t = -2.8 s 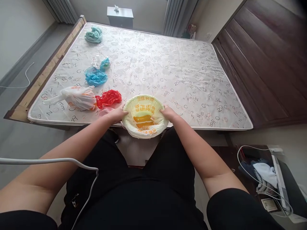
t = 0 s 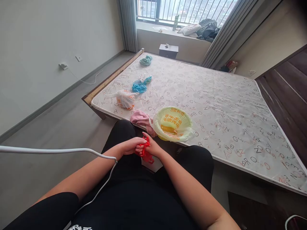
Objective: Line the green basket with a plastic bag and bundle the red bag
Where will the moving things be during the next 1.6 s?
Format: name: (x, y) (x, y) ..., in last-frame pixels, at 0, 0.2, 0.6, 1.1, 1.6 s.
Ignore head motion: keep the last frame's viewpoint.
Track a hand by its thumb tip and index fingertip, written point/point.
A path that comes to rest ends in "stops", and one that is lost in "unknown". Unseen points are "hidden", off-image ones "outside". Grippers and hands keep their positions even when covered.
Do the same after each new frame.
red plastic bag: (145, 149) (148, 154) (151, 149) (145, 140) (151, 142)
left hand: (148, 141)/(146, 145) (152, 140)/(146, 143) (155, 145)/(157, 138) (149, 131)/(154, 134) (152, 139)/(156, 139)
right hand: (140, 147)/(141, 134) (141, 146)/(140, 144) (149, 143)/(153, 136) (139, 153)/(144, 137) (151, 140)/(149, 136)

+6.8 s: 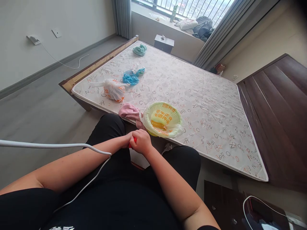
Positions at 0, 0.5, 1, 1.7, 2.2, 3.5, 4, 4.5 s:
red plastic bag: (133, 140) (134, 140) (132, 125) (130, 102) (158, 122) stops
right hand: (132, 137)/(133, 140) (132, 138)/(133, 140) (134, 142)/(131, 135) (136, 150)/(137, 146) (134, 148)/(135, 145) (178, 139)/(182, 140) (178, 139)/(176, 138) (172, 135)/(172, 134)

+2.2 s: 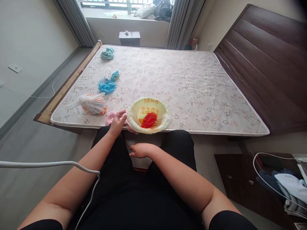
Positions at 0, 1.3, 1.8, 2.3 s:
left hand: (127, 115)/(126, 113) (127, 122)/(127, 121) (128, 128)/(127, 123) (129, 121)/(129, 121)
right hand: (129, 156)/(131, 151) (172, 129)/(177, 127) (172, 129)/(171, 128) (165, 127)/(164, 126)

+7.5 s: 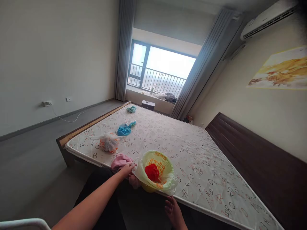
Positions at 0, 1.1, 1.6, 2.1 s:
right hand: (171, 194)/(168, 197) (171, 196)/(168, 198) (174, 196)/(172, 197) (177, 189)/(176, 188)

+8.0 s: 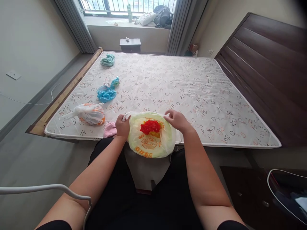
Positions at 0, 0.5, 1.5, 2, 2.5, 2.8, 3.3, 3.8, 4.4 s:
green plastic basket: (151, 135) (151, 127) (148, 116) stops
white plastic bag with orange print: (151, 136) (152, 126) (150, 108) (153, 108) (149, 101) (153, 107) (156, 116) (156, 123) (155, 124)
left hand: (130, 116)/(125, 121) (131, 110)/(128, 112) (121, 95)/(121, 99) (123, 101)/(121, 107) (109, 91)/(114, 99) (110, 87)/(115, 96) (137, 93)/(138, 90) (158, 108)/(156, 106) (159, 107)/(154, 115)
right hand: (163, 117)/(165, 117) (172, 122)/(173, 121) (183, 97)/(185, 99) (184, 99)/(186, 102) (196, 92)/(196, 91) (207, 91)/(206, 88) (173, 90)/(174, 88) (156, 101)/(158, 102) (151, 101)/(150, 102)

